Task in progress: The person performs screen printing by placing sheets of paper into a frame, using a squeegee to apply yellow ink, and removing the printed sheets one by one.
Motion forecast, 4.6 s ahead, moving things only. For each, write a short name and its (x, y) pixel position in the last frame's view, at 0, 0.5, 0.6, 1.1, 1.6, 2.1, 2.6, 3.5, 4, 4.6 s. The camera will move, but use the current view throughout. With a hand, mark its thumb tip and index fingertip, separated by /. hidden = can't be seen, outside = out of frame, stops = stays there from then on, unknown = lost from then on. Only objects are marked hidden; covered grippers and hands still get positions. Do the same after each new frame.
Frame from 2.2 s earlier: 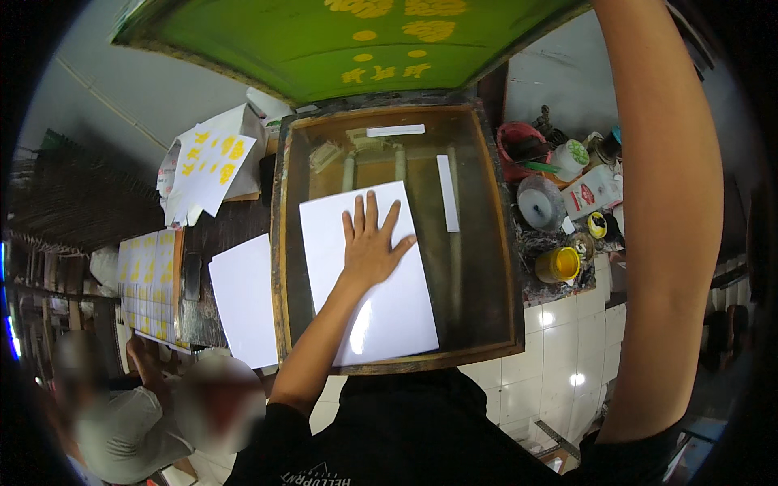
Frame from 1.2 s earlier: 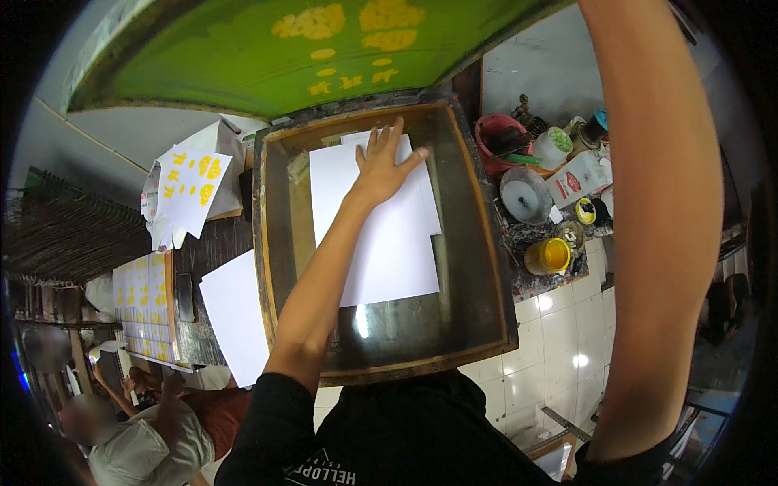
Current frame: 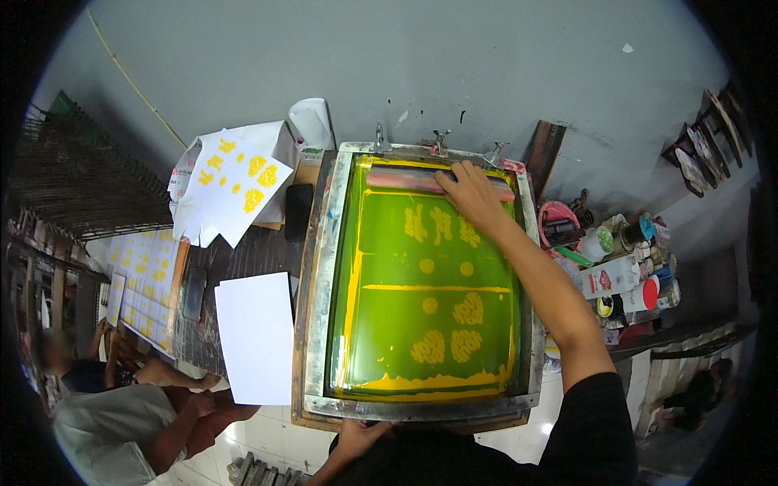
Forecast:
wooden squeegee: (438, 182) (442, 182) (443, 180) (435, 183) (437, 159) (437, 242) (440, 368) (429, 371) (434, 267) (432, 171)
left hand: (392, 423)/(387, 409) (390, 422)/(388, 410) (390, 421)/(388, 410) (386, 419)/(388, 415) (388, 418)/(388, 413) (390, 409)/(395, 413) (386, 405)/(393, 407) (370, 420)/(384, 405) (366, 429)/(383, 411) (367, 432)/(380, 413)
right hand: (449, 193)/(439, 176) (451, 191)/(442, 174) (451, 192)/(442, 176) (443, 187)/(436, 176) (440, 168)/(442, 149) (442, 250)/(445, 229) (450, 375)/(453, 364) (438, 377)/(441, 365) (443, 275)/(444, 258) (439, 180)/(444, 163)

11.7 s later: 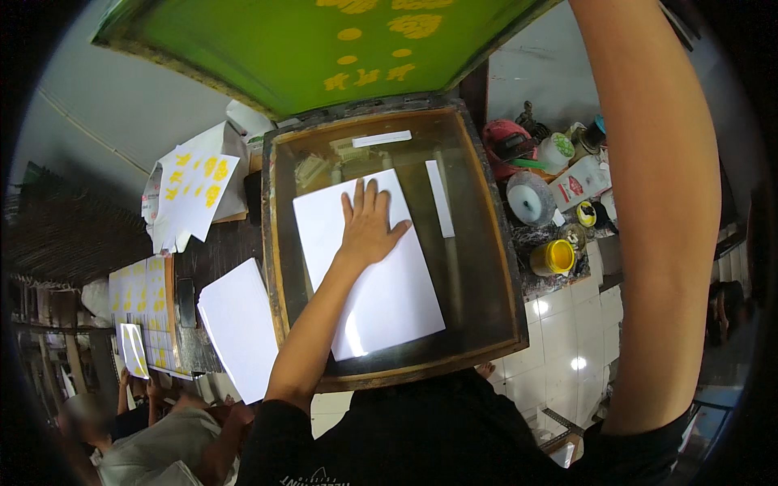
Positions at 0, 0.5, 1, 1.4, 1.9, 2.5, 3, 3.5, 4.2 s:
green mesh printing screen with metal frame: hidden hidden (350, 42) (375, 255) (387, 220) (390, 226) (386, 224) (384, 223) (382, 219)
wooden squeegee: hidden hidden hidden (377, 191) (397, 303) (377, 161) (367, 109) (376, 140) (400, 305)
white paper sheet: (368, 264) (377, 248) (390, 223) stops

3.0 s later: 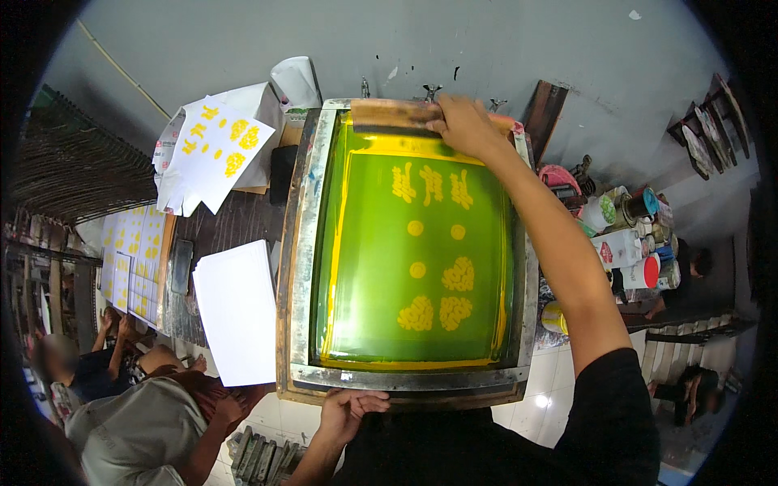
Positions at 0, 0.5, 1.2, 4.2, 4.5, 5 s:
green mesh printing screen with metal frame: (416, 247) (417, 249) (431, 263) (513, 72) (453, 278) (420, 257)
wooden squeegee: (429, 119) (432, 157) (436, 372) hidden (523, 185) (419, 337)
white paper sheet: hidden hidden hidden (423, 250) (448, 374) hidden
left hand: (354, 390)/(376, 392) (355, 384)/(375, 386) (344, 395)/(371, 383) (501, 200)/(482, 152) (348, 396)/(383, 326) (371, 378)/(385, 372)
right hand: (428, 126)/(440, 108) (430, 166)/(442, 147) (457, 369)/(477, 362) unknown

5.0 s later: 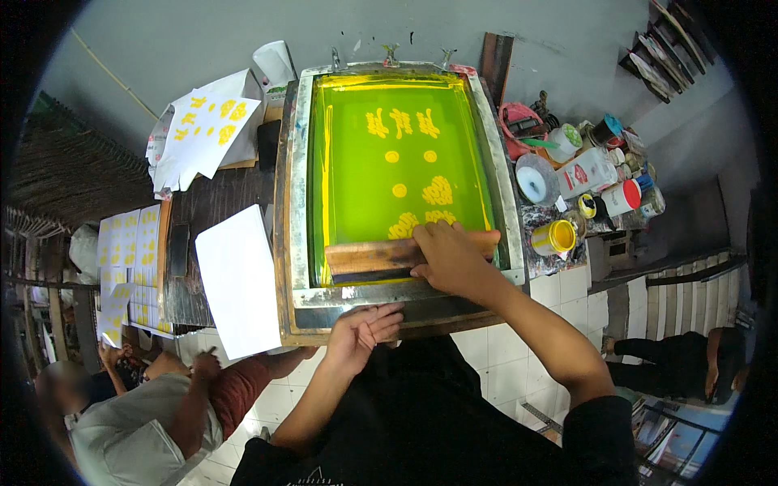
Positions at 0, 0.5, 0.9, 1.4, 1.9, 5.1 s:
wooden squeegee: (412, 255) (404, 163) (394, 90) (394, 76) (414, 194) hidden
left hand: (373, 309)/(386, 304) (368, 325)/(390, 332) (369, 340)/(389, 340) (371, 335)/(390, 334) (368, 321)/(385, 326) (450, 155)/(435, 124)
right hand: (415, 272)/(421, 246) (407, 175)/(410, 155) (397, 101)/(400, 79) (398, 80)/(399, 66) (420, 202)/(422, 186) unknown

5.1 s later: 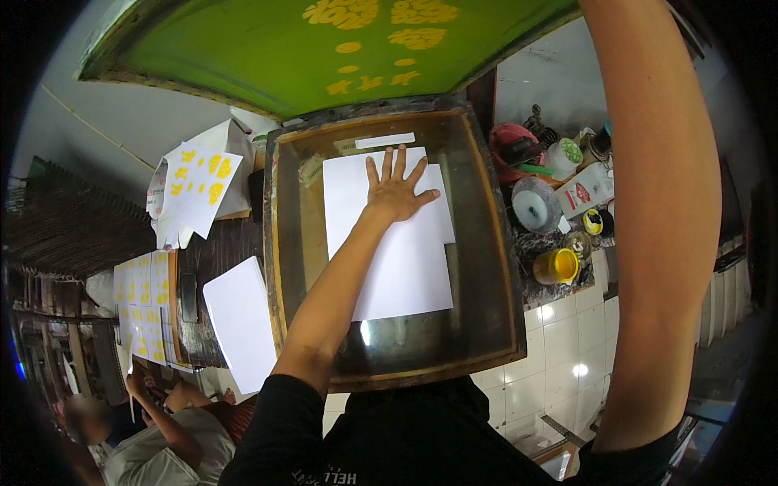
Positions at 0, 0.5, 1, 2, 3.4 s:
green mesh printing screen with metal frame: hidden (335, 58) (382, 235) (390, 231) (383, 234)
wooden squeegee: hidden hidden (387, 292) (374, 134) (401, 321)
left hand: (438, 193)/(422, 159) (431, 144)/(409, 110) (364, 359)/(380, 356) (370, 377)/(384, 382) (359, 367)/(381, 353)

